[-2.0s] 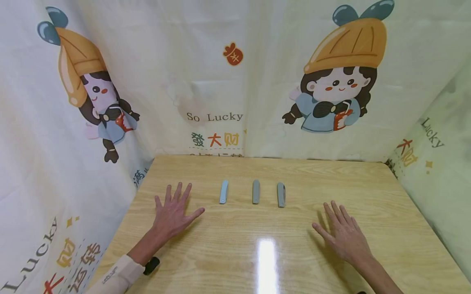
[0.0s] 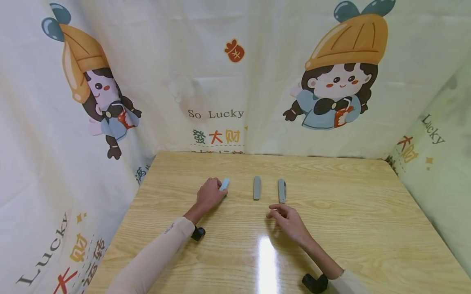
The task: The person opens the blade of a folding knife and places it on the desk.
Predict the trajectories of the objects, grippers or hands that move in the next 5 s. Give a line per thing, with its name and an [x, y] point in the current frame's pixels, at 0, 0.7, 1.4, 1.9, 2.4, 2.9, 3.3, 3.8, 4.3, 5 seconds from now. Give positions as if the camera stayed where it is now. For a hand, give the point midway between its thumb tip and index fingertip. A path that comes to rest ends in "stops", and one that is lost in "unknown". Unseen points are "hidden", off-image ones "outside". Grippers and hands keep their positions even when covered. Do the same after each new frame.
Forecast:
light blue folding knife: [224, 185] [230, 195] [247, 208] [249, 211] [250, 211] [250, 211] [253, 213] stops
left hand: [222, 190] [229, 195] [246, 209] [249, 211] stops
right hand: [270, 211] [260, 209] [248, 207] [251, 211] [252, 212] [254, 212] [254, 212] [255, 213] stops

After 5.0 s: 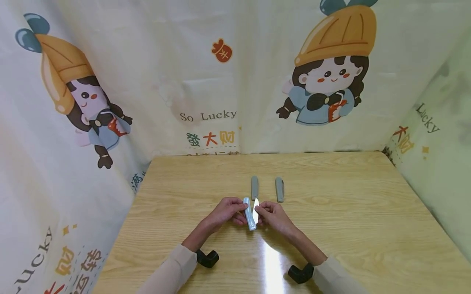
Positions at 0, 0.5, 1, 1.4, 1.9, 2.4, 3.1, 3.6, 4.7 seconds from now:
light blue folding knife: [250, 216] [250, 216] [248, 217] [249, 219] [248, 216] [250, 217] [254, 226] [253, 226] [250, 219]
left hand: [248, 210] [247, 210] [246, 210] [245, 211] [243, 209] [242, 202] [252, 228] [249, 228] [243, 222]
right hand: [256, 213] [257, 212] [255, 211] [257, 213] [259, 210] [260, 211] [260, 215] [261, 215] [266, 214]

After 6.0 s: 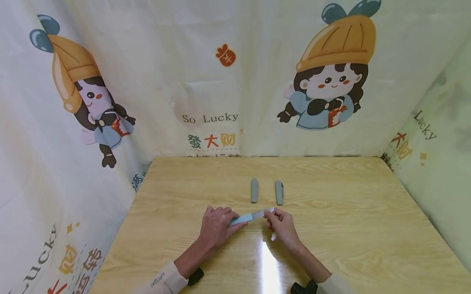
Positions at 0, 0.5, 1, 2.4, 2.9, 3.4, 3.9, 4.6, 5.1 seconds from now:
light blue folding knife: [249, 217] [249, 214] [249, 210] [224, 189] [222, 184] stops
left hand: [242, 224] [244, 224] [238, 219] [225, 198] [221, 192] [241, 185] [257, 190] stops

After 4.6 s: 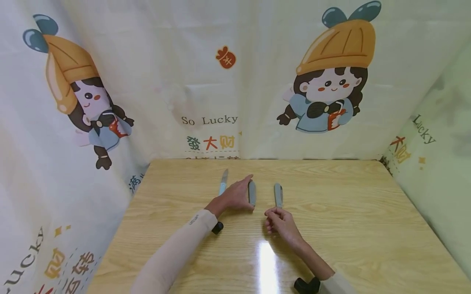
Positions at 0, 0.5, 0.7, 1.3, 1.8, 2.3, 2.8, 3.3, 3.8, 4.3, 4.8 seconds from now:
gray folding knife: [252, 194] [253, 194] [255, 195] [258, 203] [260, 209] [259, 213] [259, 216] [259, 218] [259, 219] [259, 220] [259, 222]
left hand: [254, 192] [255, 193] [256, 194] [259, 203] [262, 209] [262, 213] [255, 201] [259, 207] [258, 207] [258, 210] [256, 211]

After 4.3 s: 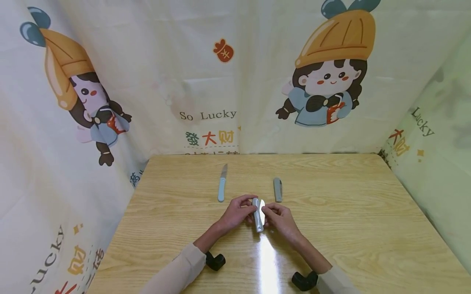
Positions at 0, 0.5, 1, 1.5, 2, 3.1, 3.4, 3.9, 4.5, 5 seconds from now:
left hand: [257, 204] [256, 206] [255, 213] [255, 214] [251, 215] [248, 226] [248, 230] [249, 234] stops
right hand: [262, 212] [263, 212] [264, 211] [265, 211] [266, 210] [270, 210] stops

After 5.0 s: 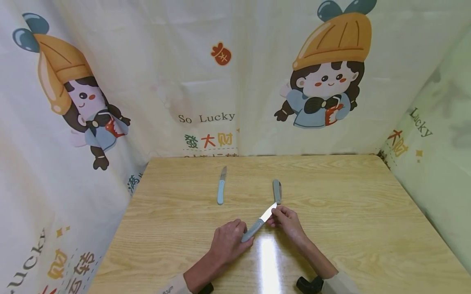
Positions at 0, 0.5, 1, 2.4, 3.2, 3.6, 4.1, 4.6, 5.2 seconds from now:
gray folding knife: [260, 222] [259, 217] [257, 212] [247, 187] stops
left hand: [248, 239] [247, 230] [246, 223] [248, 198] [248, 197] [248, 197] [246, 193] [252, 203] [259, 213]
right hand: [271, 213] [272, 210] [273, 203] [271, 210] [271, 212] [271, 213] [277, 204] [278, 197] [277, 191]

